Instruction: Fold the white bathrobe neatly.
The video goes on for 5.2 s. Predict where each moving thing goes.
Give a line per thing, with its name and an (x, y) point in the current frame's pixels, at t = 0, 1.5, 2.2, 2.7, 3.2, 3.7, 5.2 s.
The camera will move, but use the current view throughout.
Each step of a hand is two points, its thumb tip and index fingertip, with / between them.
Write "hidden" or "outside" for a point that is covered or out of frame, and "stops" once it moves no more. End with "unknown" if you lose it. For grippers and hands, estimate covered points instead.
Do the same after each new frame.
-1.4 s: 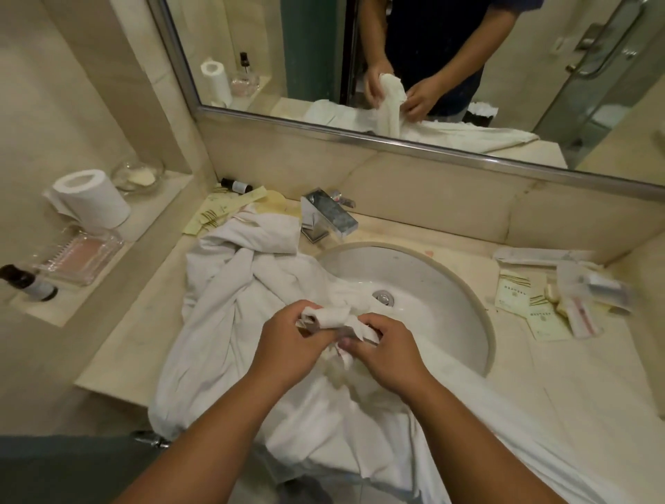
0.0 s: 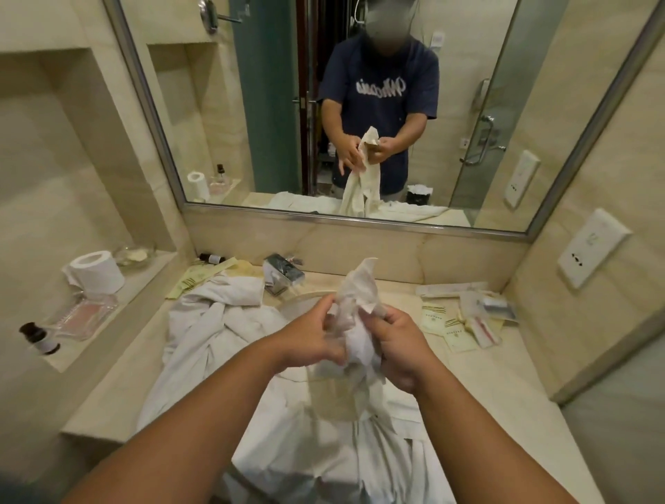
white bathrobe: (322, 410) (318, 336) (301, 337) (301, 336) (304, 298) (324, 307) (366, 313)
left hand: (350, 360)/(353, 303) (288, 270)/(282, 269) (240, 287)/(235, 277) (242, 249)/(234, 261) (277, 163)/(296, 171) (301, 186)/(294, 185) (363, 214)/(356, 238)
right hand: (360, 309)/(347, 315) (385, 269)/(369, 273) (383, 261)/(366, 273) (392, 262)/(373, 271) (356, 238)/(377, 237) (360, 236)/(355, 241) (403, 233)/(410, 225)

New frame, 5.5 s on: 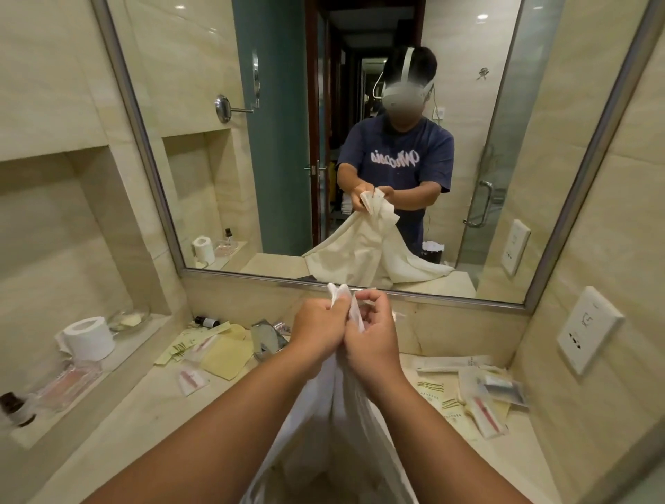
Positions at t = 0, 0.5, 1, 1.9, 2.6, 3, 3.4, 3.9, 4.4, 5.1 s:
white bathrobe: (332, 426) (324, 442) (277, 482) outside outside outside outside outside outside outside
left hand: (344, 290)/(351, 322) (333, 309)/(341, 319) (330, 290)/(338, 289) outside/(251, 465) (143, 481)/(166, 440) (206, 384)/(203, 383) (164, 409)/(173, 390) (169, 309)/(180, 301) (277, 379)/(273, 376) (275, 461)/(311, 379)
right hand: (339, 315)/(350, 296) (357, 337)/(359, 313) (267, 371)/(291, 347) (361, 351)/(311, 346) (593, 398)/(502, 356) outside/(383, 455) (594, 364)/(519, 328) (610, 401)/(493, 351) (421, 405)/(341, 399) (441, 362)/(393, 366)

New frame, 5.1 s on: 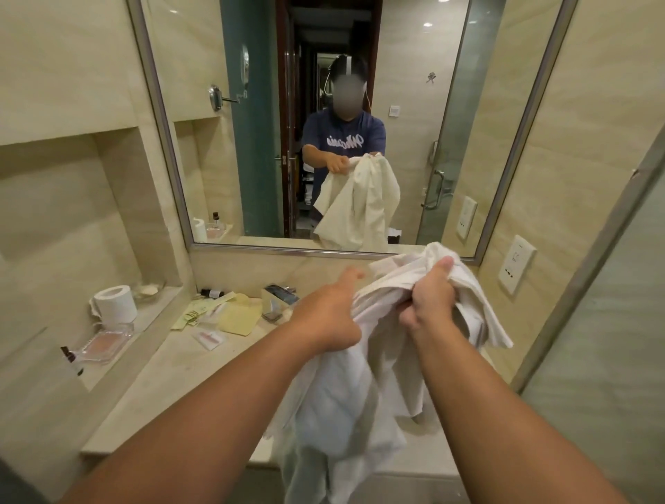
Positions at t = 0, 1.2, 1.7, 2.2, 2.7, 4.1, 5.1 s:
white bathrobe: (359, 374) (345, 388) (351, 399) (351, 400) (347, 402) (327, 382) (323, 363)
left hand: (352, 320)/(367, 275) (365, 351)/(368, 310) (351, 345)/(354, 296) (307, 296)/(322, 315) (316, 305)/(324, 316) (85, 298)/(99, 292) (174, 257)/(171, 252)
right hand: (444, 255)/(415, 262) (393, 305)/(346, 318) (395, 312)/(368, 308) (396, 322)/(370, 322) (396, 323)/(358, 342) (610, 295)/(587, 298) (548, 287)/(553, 286)

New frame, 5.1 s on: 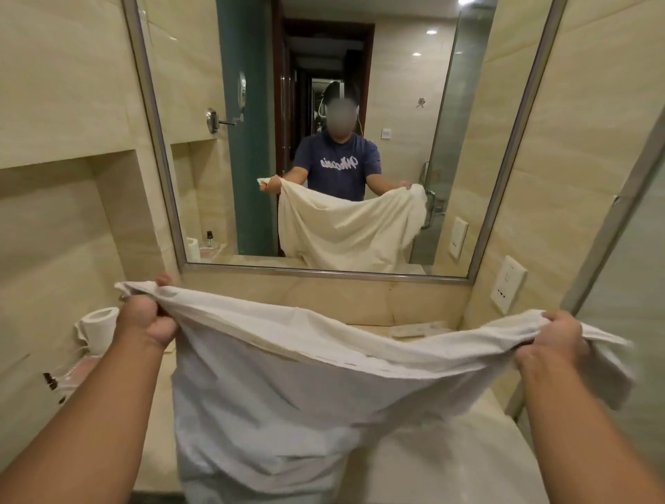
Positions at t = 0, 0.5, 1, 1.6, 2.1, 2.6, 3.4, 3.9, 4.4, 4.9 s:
white bathrobe: (317, 390) (335, 387) (355, 380) (353, 388) (343, 389) (346, 391) (325, 373) (325, 383) (322, 384) (313, 374)
left hand: (166, 280)/(163, 275) (342, 313)/(347, 313) (363, 318)/(376, 303) (366, 329)/(367, 322) (348, 308)/(330, 262) (362, 313)/(344, 264) (319, 241)/(300, 256) (245, 260)/(239, 272) (284, 262)/(282, 266) (239, 248)/(234, 261)
right hand: (539, 310)/(543, 309) (389, 332)/(371, 321) (370, 345)/(353, 299) (370, 293)/(361, 310) (356, 293)/(354, 304) (363, 294)/(366, 277) (393, 361)/(399, 347) (430, 330)/(432, 329) (398, 382)/(379, 372) (402, 351)/(396, 356)

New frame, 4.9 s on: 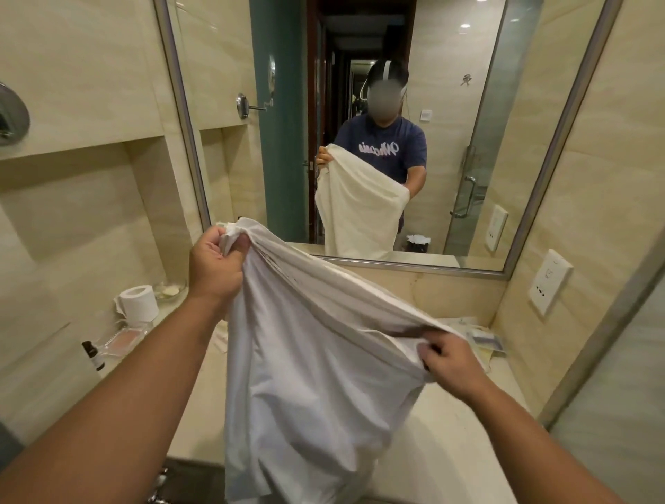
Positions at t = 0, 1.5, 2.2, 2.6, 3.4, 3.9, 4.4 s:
white bathrobe: (317, 364) (372, 315) outside outside (363, 379) (354, 330) (351, 391)
left hand: (247, 233)/(240, 246) (251, 155)/(219, 124) outside (3, 287)/outside (235, 220)/(237, 220) (270, 225)/(271, 227) (252, 299)/(259, 292)
right hand: (416, 348)/(409, 353) (524, 186)/(520, 175) outside outside (484, 270)/(481, 253) (439, 257)/(444, 248) (437, 327)/(443, 316)

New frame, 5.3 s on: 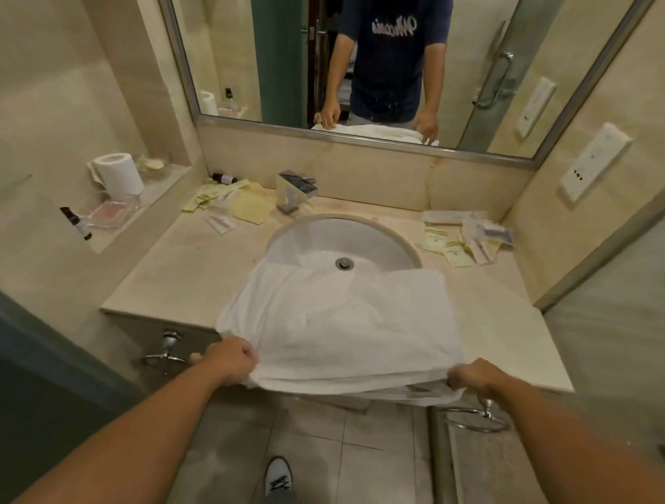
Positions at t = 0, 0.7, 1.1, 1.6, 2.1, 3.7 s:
white bathrobe: (345, 333) (347, 323) (332, 315) (272, 329) (277, 301) (271, 305)
left hand: (249, 357)/(252, 363) (358, 348)/(342, 295) (333, 261)/(345, 283) (267, 302)/(255, 302) (242, 266)/(252, 264) (229, 307)/(232, 314)
right hand: (454, 385)/(461, 389) (419, 328)/(430, 323) (353, 267)/(350, 247) (264, 287)/(261, 288) (266, 369)/(274, 339) (292, 275)/(300, 282)

